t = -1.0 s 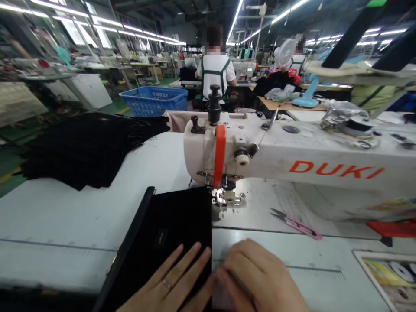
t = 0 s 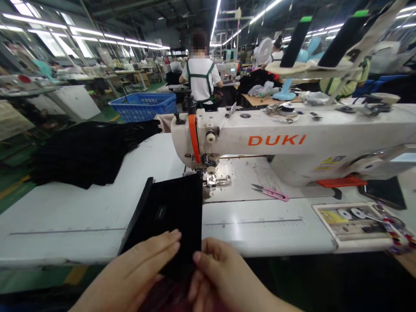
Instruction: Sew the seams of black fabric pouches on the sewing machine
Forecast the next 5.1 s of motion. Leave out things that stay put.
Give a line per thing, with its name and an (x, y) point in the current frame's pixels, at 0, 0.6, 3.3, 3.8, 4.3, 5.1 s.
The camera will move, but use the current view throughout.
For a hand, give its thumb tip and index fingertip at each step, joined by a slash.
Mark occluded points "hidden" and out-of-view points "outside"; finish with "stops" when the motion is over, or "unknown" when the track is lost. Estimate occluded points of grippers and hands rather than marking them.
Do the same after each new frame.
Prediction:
black fabric pouch: (166, 224) (166, 230) (175, 163) (175, 160) (175, 222) (164, 205)
left hand: (153, 263)/(179, 246) (179, 290)/(196, 284) unknown
right hand: (186, 243)/(188, 255) (191, 289)/(200, 292) (212, 197)/(202, 189) (211, 195)/(203, 188) (210, 193)/(201, 191) (223, 218)/(220, 229)

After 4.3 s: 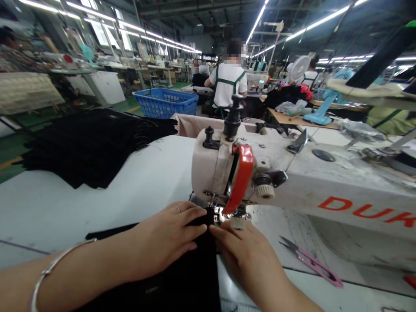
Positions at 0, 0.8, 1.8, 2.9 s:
black fabric pouch: (166, 276) (157, 247) (162, 221) (169, 190)
left hand: (195, 243)/(209, 233) outside/(212, 274) (198, 269)/(211, 253) (202, 226)/(207, 226)
right hand: (221, 237)/(210, 230) (238, 291)/outside (228, 253)/(206, 247) (226, 229)/(229, 234)

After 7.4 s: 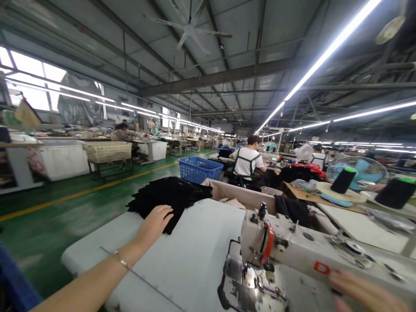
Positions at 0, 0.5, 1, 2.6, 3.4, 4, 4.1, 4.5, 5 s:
black fabric pouch: hidden (175, 195) (198, 284) outside outside (199, 294) (200, 286) (203, 284) (206, 281)
left hand: (174, 216)/(175, 210) (189, 188)/(188, 182) (206, 286)/(216, 263) outside outside unknown

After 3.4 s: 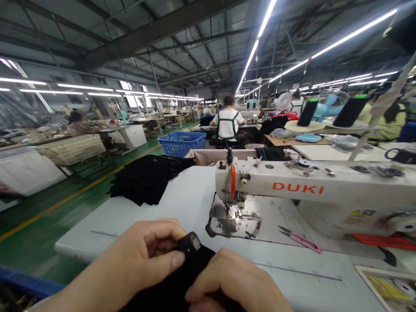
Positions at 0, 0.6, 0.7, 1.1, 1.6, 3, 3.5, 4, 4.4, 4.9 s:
black fabric pouch: (179, 282) (191, 236) (192, 231) (194, 229) (196, 226) (195, 230) (195, 227) (193, 227) (195, 222) (195, 222)
right hand: (204, 294)/(192, 295) (220, 229)/(215, 227) (225, 224)/(219, 223) (230, 224)/(223, 221) (231, 225)/(223, 223) (231, 232)/(226, 234) (231, 232)/(226, 235) (232, 232)/(226, 234) (256, 233)/(235, 223) (240, 226)/(239, 224)

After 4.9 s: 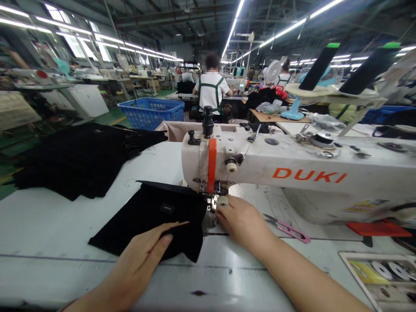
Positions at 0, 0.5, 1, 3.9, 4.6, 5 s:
left hand: (171, 236)/(185, 222) (174, 258)/(194, 240) (169, 259)/(197, 248) (193, 204)/(199, 206) (196, 209)/(204, 205) (199, 209)/(206, 206)
right hand: (219, 218)/(218, 215) (207, 273)/(204, 263) (200, 272)/(201, 282) (212, 232)/(201, 221) (212, 231)/(203, 211) unknown

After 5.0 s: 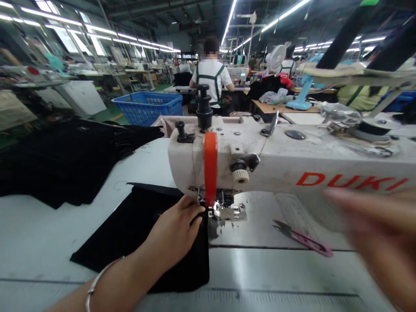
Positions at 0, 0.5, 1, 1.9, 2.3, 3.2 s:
black fabric pouch: (148, 237) (145, 234) (144, 232) (140, 242) (139, 243) (144, 234)
left hand: (199, 215)/(207, 211) (197, 213)/(208, 214) (191, 212)/(202, 211) (187, 212)/(196, 207) (187, 213)/(198, 207) (193, 211)/(206, 206)

